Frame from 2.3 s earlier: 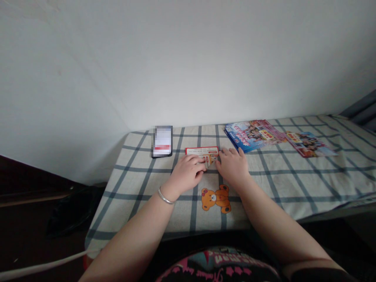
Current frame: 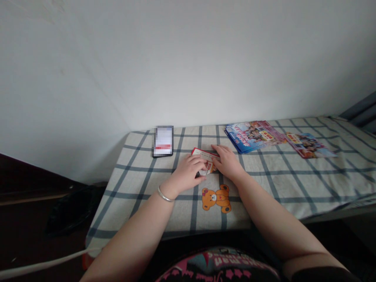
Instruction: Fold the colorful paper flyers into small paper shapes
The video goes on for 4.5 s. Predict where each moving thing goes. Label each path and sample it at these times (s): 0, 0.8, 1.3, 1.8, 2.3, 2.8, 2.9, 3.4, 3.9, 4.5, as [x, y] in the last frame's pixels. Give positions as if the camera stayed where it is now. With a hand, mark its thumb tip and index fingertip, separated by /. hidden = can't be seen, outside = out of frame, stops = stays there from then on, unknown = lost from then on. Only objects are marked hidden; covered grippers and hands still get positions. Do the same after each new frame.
left hand: [205, 178]/[206, 172] [201, 169]/[201, 164] [208, 171]/[201, 163] [206, 171]/[201, 161] [199, 167]/[201, 165] [198, 166]/[205, 164] [197, 166]/[204, 164] [198, 164]/[198, 161] [196, 161]/[195, 162] [196, 160]/[195, 159]
right hand: [214, 157]/[211, 146] [216, 157]/[210, 150] [215, 156]/[210, 152] [213, 159]/[207, 157] [215, 159]/[209, 156] [214, 161]/[209, 161] [213, 162]/[209, 163] [212, 163]/[208, 161] [211, 156]/[208, 158] [210, 156]/[209, 156]

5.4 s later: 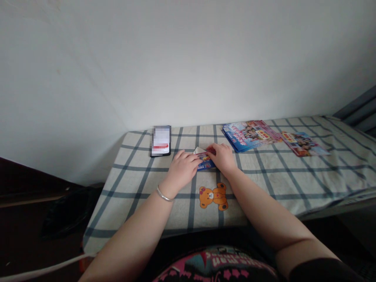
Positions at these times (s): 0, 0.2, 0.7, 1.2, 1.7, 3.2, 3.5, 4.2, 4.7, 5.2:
folded colorful paper flyer: [203, 160] [204, 160] [199, 152] stops
left hand: [197, 166]/[203, 163] [200, 167]/[204, 162] [199, 164]/[200, 156] [197, 164]/[198, 156] [196, 165]/[199, 157] [199, 164]/[202, 154] [201, 164]/[204, 155] [192, 163]/[189, 163] [190, 162]/[186, 163] [188, 161]/[185, 158]
right hand: [208, 153]/[208, 151] [208, 152]/[208, 151] [206, 158]/[202, 155] [206, 160]/[199, 154] [213, 157]/[208, 150] [212, 155]/[208, 147] [209, 158]/[204, 152] [210, 156]/[205, 152] [216, 153]/[214, 148] [215, 154]/[215, 149]

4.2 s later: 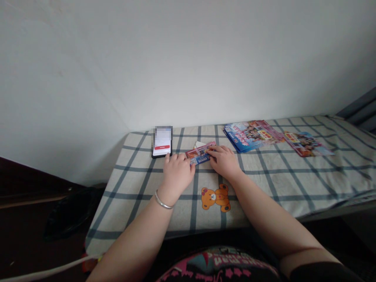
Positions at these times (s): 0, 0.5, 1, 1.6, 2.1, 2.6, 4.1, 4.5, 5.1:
folded colorful paper flyer: [201, 154] [201, 154] [202, 154] [202, 154] [203, 155] [199, 159] [194, 162] [196, 152] [197, 152]
left hand: [193, 164]/[191, 163] [191, 163]/[188, 164] [190, 161]/[187, 158] [193, 161]/[189, 151] [193, 159]/[192, 152] [192, 158]/[189, 149] [189, 161]/[190, 162] [193, 160]/[197, 160] [199, 171]/[202, 163]
right hand: [211, 157]/[206, 152] [217, 153]/[216, 148] [217, 154]/[217, 149] [215, 157]/[212, 151] [215, 157]/[210, 152] [212, 158]/[207, 155] [202, 162]/[200, 163] [206, 161]/[206, 162] [209, 163]/[207, 164]

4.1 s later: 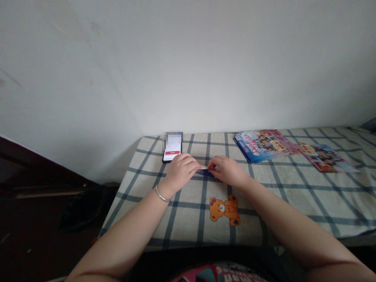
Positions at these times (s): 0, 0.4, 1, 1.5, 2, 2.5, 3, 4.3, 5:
folded colorful paper flyer: [203, 169] [205, 159] stops
left hand: [198, 168]/[200, 169] [202, 167]/[206, 168] [208, 179]/[211, 170] [209, 181]/[213, 171] [209, 182]/[213, 171] [215, 182]/[216, 170] [215, 182]/[217, 170] [212, 178]/[218, 169] [206, 176]/[211, 166]
right hand: [211, 170]/[209, 170] [216, 169]/[215, 170] [219, 171]/[217, 172] [219, 168]/[219, 170] [217, 166]/[219, 165] [217, 164]/[220, 162] [219, 165]/[220, 156] [221, 162]/[223, 147] [222, 162]/[220, 154]

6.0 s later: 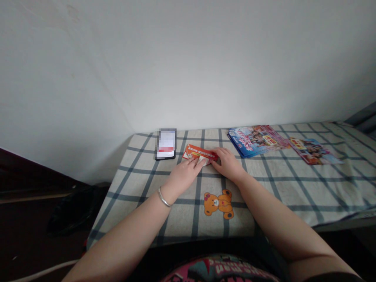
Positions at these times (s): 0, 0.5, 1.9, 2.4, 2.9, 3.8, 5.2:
left hand: [195, 168]/[204, 161] [192, 165]/[199, 163] [197, 168]/[199, 168] [191, 166]/[193, 165] [204, 176]/[201, 167] [197, 170]/[195, 168] [196, 166]/[193, 166]
right hand: [212, 161]/[210, 153] [214, 160]/[209, 154] [213, 164]/[210, 164] [209, 166]/[207, 165] [209, 167]/[209, 168] [211, 168]/[211, 169] [210, 161]/[212, 161]

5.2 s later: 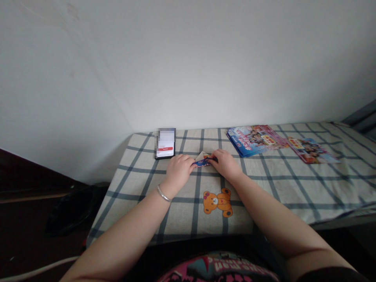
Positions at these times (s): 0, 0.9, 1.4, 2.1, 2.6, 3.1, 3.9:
left hand: [196, 166]/[193, 166] [194, 163]/[196, 158] [204, 173]/[207, 164] [204, 175]/[204, 164] [193, 174]/[192, 169] [192, 168]/[189, 171] [197, 170]/[202, 163]
right hand: [209, 160]/[211, 161] [210, 158]/[211, 157] [212, 156]/[211, 153] [212, 155]/[211, 154] [215, 153]/[214, 153] [206, 167]/[201, 165] [214, 161]/[207, 159]

